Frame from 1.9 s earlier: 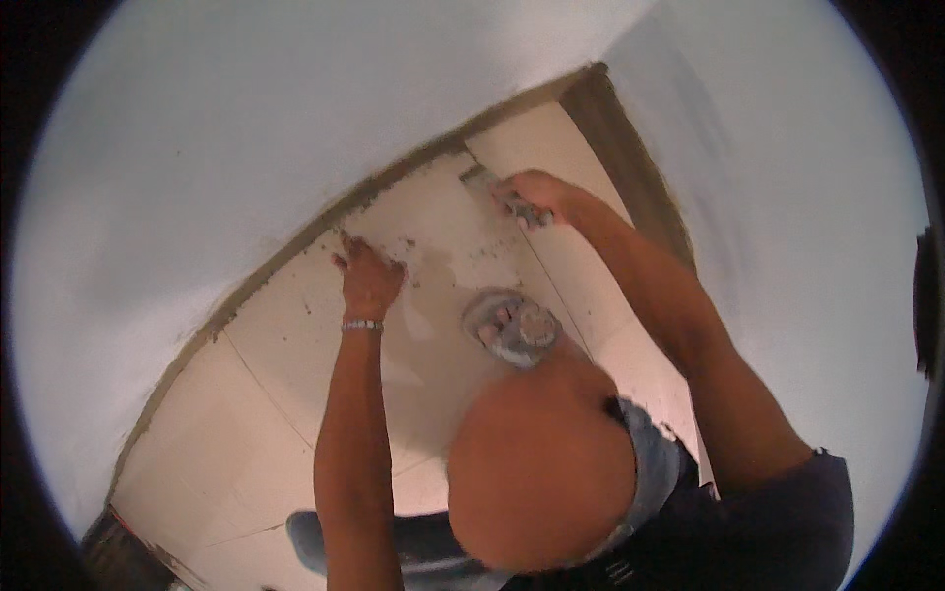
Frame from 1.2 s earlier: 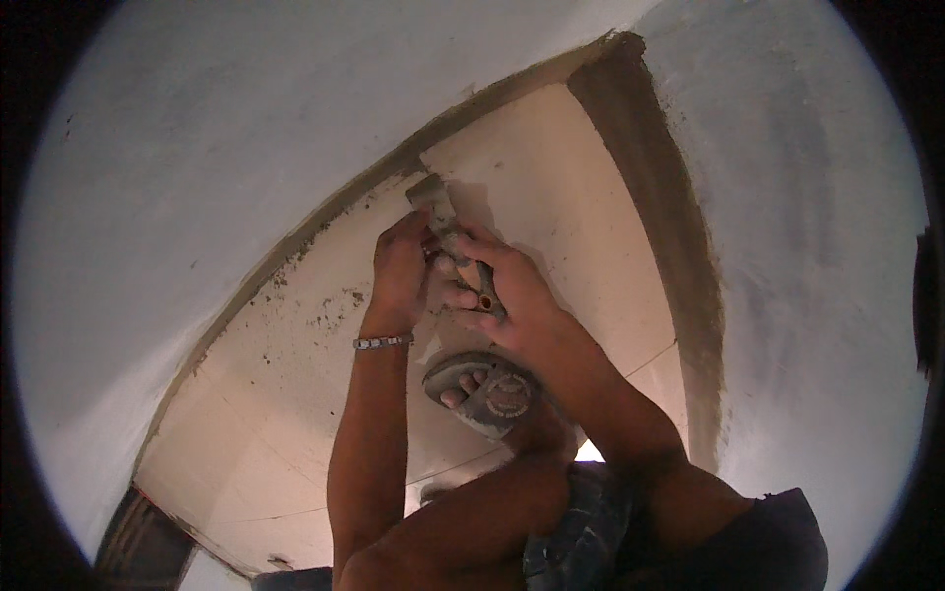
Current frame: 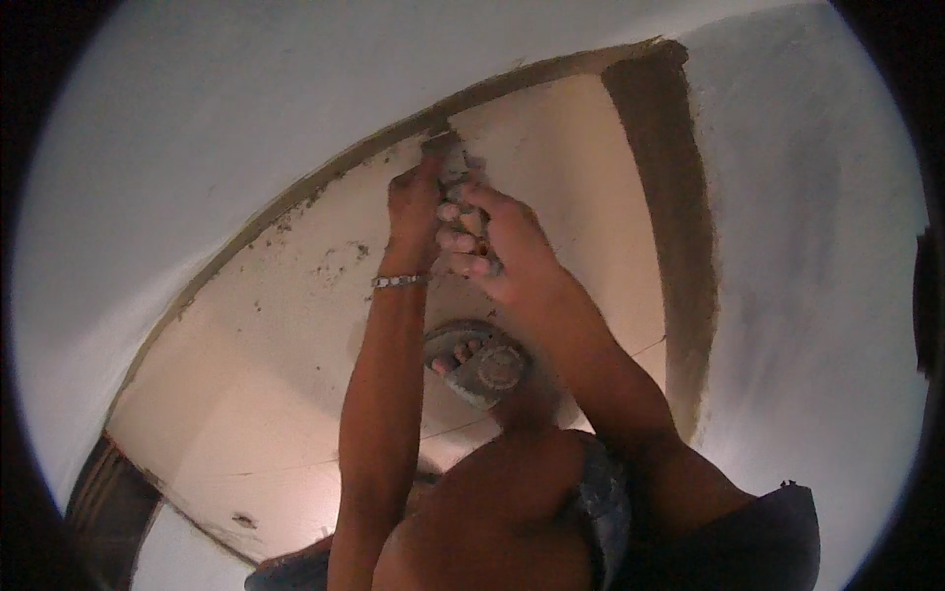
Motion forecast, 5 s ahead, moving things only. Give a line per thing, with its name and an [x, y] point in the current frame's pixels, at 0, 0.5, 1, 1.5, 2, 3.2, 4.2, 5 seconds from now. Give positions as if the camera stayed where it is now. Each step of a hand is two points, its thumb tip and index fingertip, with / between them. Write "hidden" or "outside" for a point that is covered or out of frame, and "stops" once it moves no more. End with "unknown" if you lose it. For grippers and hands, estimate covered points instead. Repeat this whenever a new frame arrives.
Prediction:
cement-stained putty knife: [462, 202] [475, 198] [472, 201] [486, 234] [487, 235] [477, 200] [508, 180] [533, 181]
left hand: [440, 160]/[455, 178] [445, 158]/[461, 175] [441, 152]/[455, 178] [461, 186]/[464, 199] [454, 187]/[463, 210] [461, 154]/[467, 173] [482, 150]/[477, 162] [513, 149]/[513, 163]
right hand: [467, 194]/[461, 200] [478, 188]/[471, 194] [474, 181]/[469, 197] [488, 220]/[478, 233] [490, 222]/[479, 233] [481, 185]/[473, 195] [494, 163]/[480, 177] [532, 162]/[523, 180]

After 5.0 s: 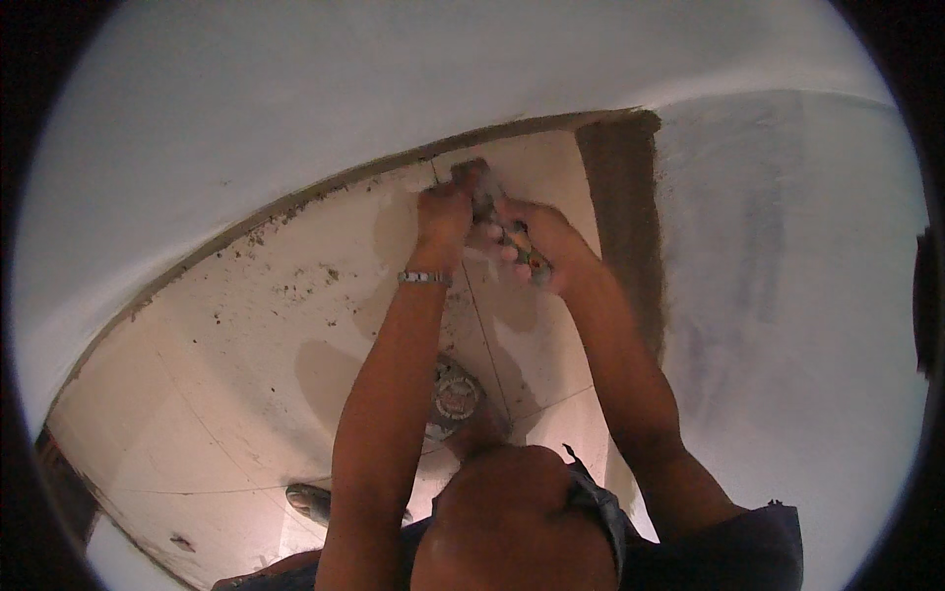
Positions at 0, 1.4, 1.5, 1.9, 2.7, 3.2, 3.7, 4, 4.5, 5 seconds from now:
cement-stained putty knife: [501, 220] [489, 196] [468, 202] [434, 227] [424, 228] [411, 248] [416, 253] [402, 245] [404, 247] [418, 234]
left hand: [484, 188]/[480, 201] [374, 245]/[355, 205] [286, 277]/[252, 254] [330, 278]/[327, 264] [406, 204]/[420, 215] [392, 209]/[400, 213] [386, 229]/[399, 246] [417, 266]/[424, 267] [416, 253]/[416, 250] [427, 235]/[430, 237]
right hand: [506, 204]/[495, 219] [506, 224]/[491, 190] [486, 232]/[468, 194] [439, 256]/[445, 210] [414, 262]/[428, 225] [410, 244]/[407, 215] [419, 234]/[391, 213] [415, 223]/[393, 199] [412, 220]/[387, 192] [421, 213]/[400, 183]

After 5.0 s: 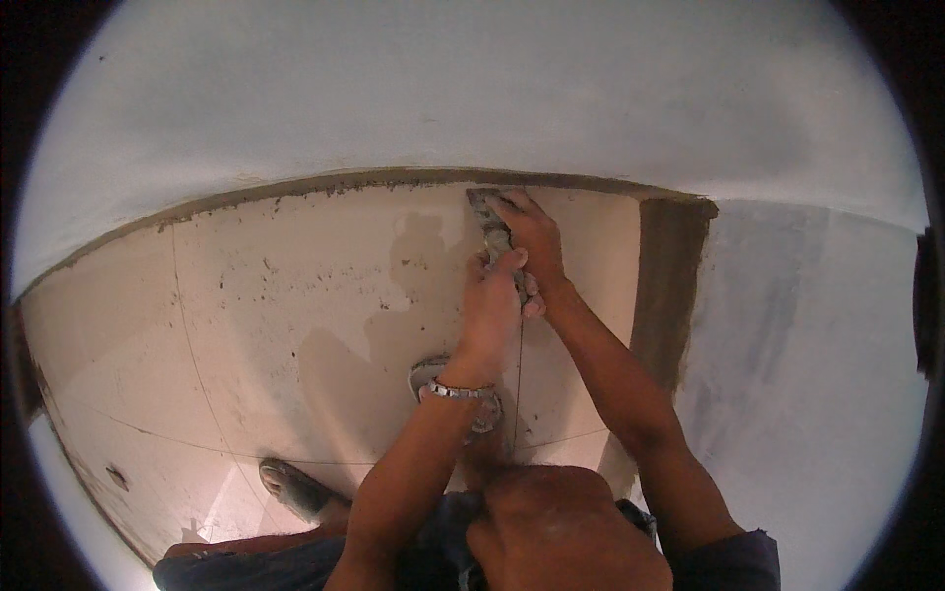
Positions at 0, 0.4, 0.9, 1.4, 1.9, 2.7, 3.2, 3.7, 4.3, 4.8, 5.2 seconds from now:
cement-stained putty knife: [498, 244] [562, 265] [609, 301] [459, 257] [460, 239] [432, 240] [450, 236] [460, 231] [417, 237] [410, 242] [393, 248]
left hand: [519, 245]/[516, 248] [498, 258]/[479, 240] [540, 268]/[550, 226] [368, 262]/[356, 252] [465, 238]/[474, 261] [432, 238]/[442, 258] [451, 235]/[463, 260] [462, 226]/[473, 250] [412, 235]/[426, 247] [405, 249]/[419, 262] [390, 255]/[400, 263]
right hand: [498, 227]/[489, 193] [551, 251]/[543, 220] [590, 266]/[587, 243] [463, 237]/[453, 207] [469, 224]/[454, 191] [443, 224]/[427, 191] [459, 217]/[441, 185] [469, 216]/[449, 184] [429, 228]/[411, 192] [425, 233]/[407, 195] [414, 234]/[394, 198]

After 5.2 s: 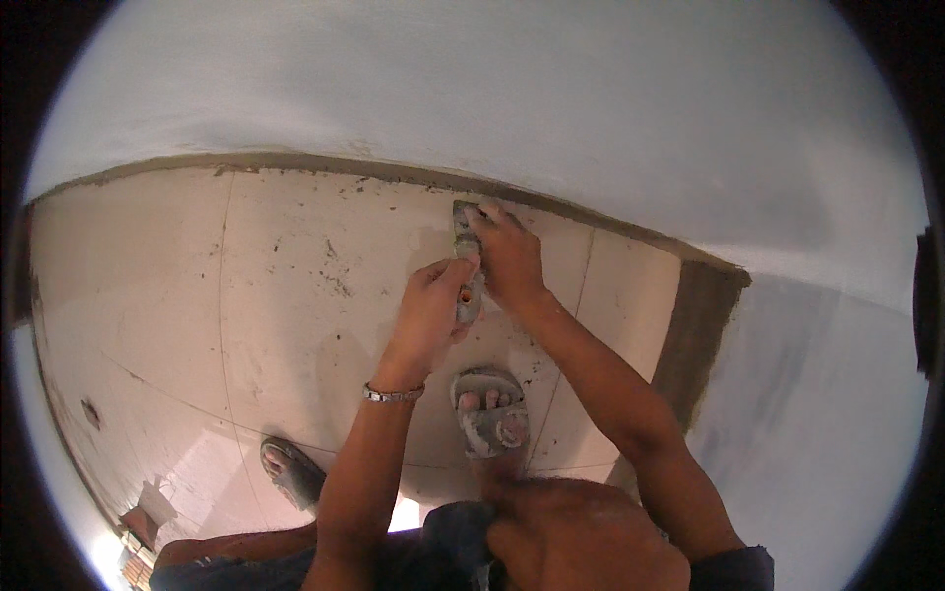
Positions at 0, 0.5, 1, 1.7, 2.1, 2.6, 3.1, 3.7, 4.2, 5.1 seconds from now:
cement-stained putty knife: [467, 257] [427, 268] [423, 252] [436, 245] [455, 241] [469, 242] [520, 269] [543, 269] [560, 268] [607, 360]
left hand: [474, 263]/[477, 272] [422, 277]/[438, 286] [421, 256]/[431, 258] [434, 241]/[439, 238] [448, 237]/[452, 233] [468, 239]/[474, 235] [432, 234]/[419, 219] [466, 227]/[438, 185] [467, 235]/[453, 193] [575, 264]/[551, 228]
right hand: [481, 248]/[471, 209] [447, 249]/[448, 245] [429, 216]/[405, 235] [435, 205]/[413, 222] [450, 202]/[427, 222] [464, 209]/[442, 226] [510, 226]/[493, 234] [527, 221]/[512, 227] [546, 224]/[530, 227] [609, 345]/[595, 349]

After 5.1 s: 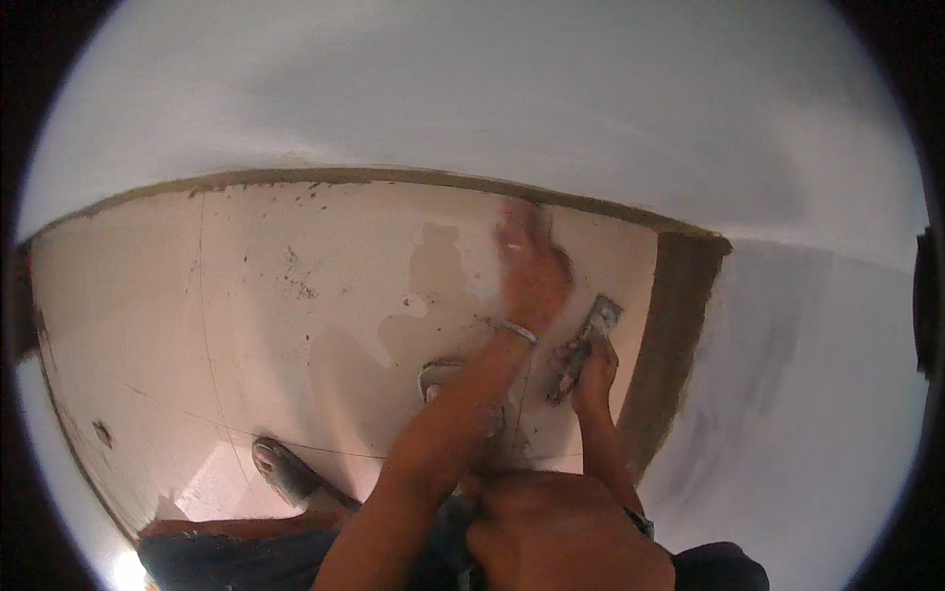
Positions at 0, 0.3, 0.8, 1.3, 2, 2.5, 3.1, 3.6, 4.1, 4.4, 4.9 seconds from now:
cement-stained putty knife: [583, 347] [578, 354] [556, 349] [556, 349] [561, 346] [559, 329] [420, 225] [390, 211] [387, 211] [370, 213] [354, 212]
left hand: [548, 250]/[519, 215] [585, 274]/[600, 248] [220, 282]/[212, 267] [249, 289]/[233, 271] [258, 271]/[230, 250] [474, 260]/[488, 231] [240, 260]/[233, 250] [388, 217]/[403, 214] [389, 217]/[403, 211] [382, 213]/[397, 210] [364, 211]/[381, 210]
right hand: [593, 331]/[580, 336] [589, 342]/[578, 345] [600, 285]/[618, 272] [300, 277]/[300, 258] [568, 371]/[581, 344] [574, 354]/[582, 327] [473, 244]/[452, 213] [446, 226]/[424, 201] [451, 220]/[428, 197] [439, 218]/[418, 196] [417, 218]/[407, 197]

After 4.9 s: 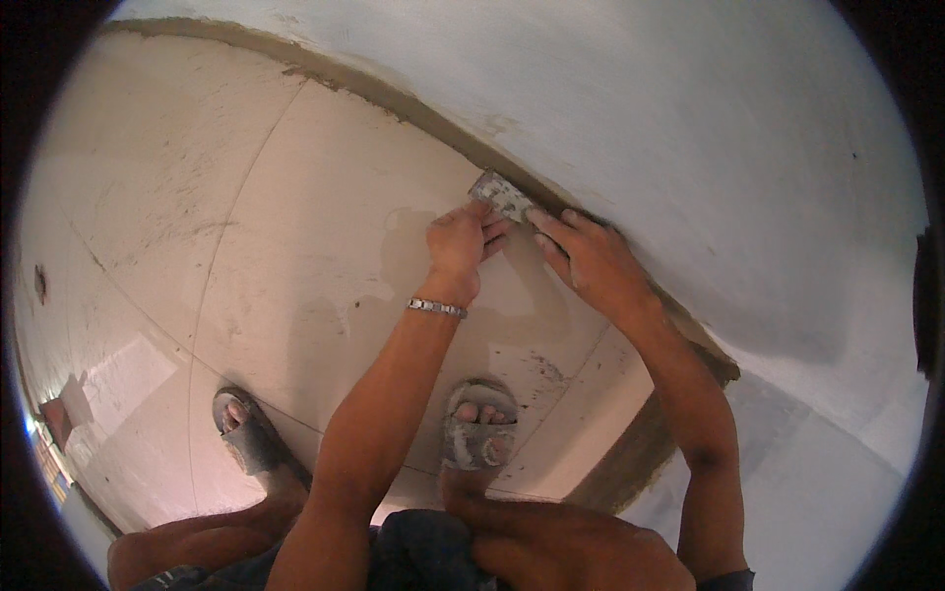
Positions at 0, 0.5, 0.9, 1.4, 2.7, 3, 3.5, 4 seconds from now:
cement-stained putty knife: [529, 216] [489, 189] [450, 167] [407, 142] [302, 87] [131, 77] hidden [251, 233]
left hand: [483, 201]/[492, 206] [453, 180]/[464, 185] [427, 162]/[440, 167] [401, 142]/[414, 146] [319, 91]/[338, 94] [170, 69]/[190, 55] [128, 94]/[155, 75] [237, 133]/[254, 130]
right hand: [545, 243]/[540, 215] [516, 217]/[508, 188] [487, 198]/[481, 171] [457, 173]/[450, 147] [347, 115]/[347, 92] [176, 90]/[165, 64] [89, 147]/[111, 94] [266, 223]/[275, 228]

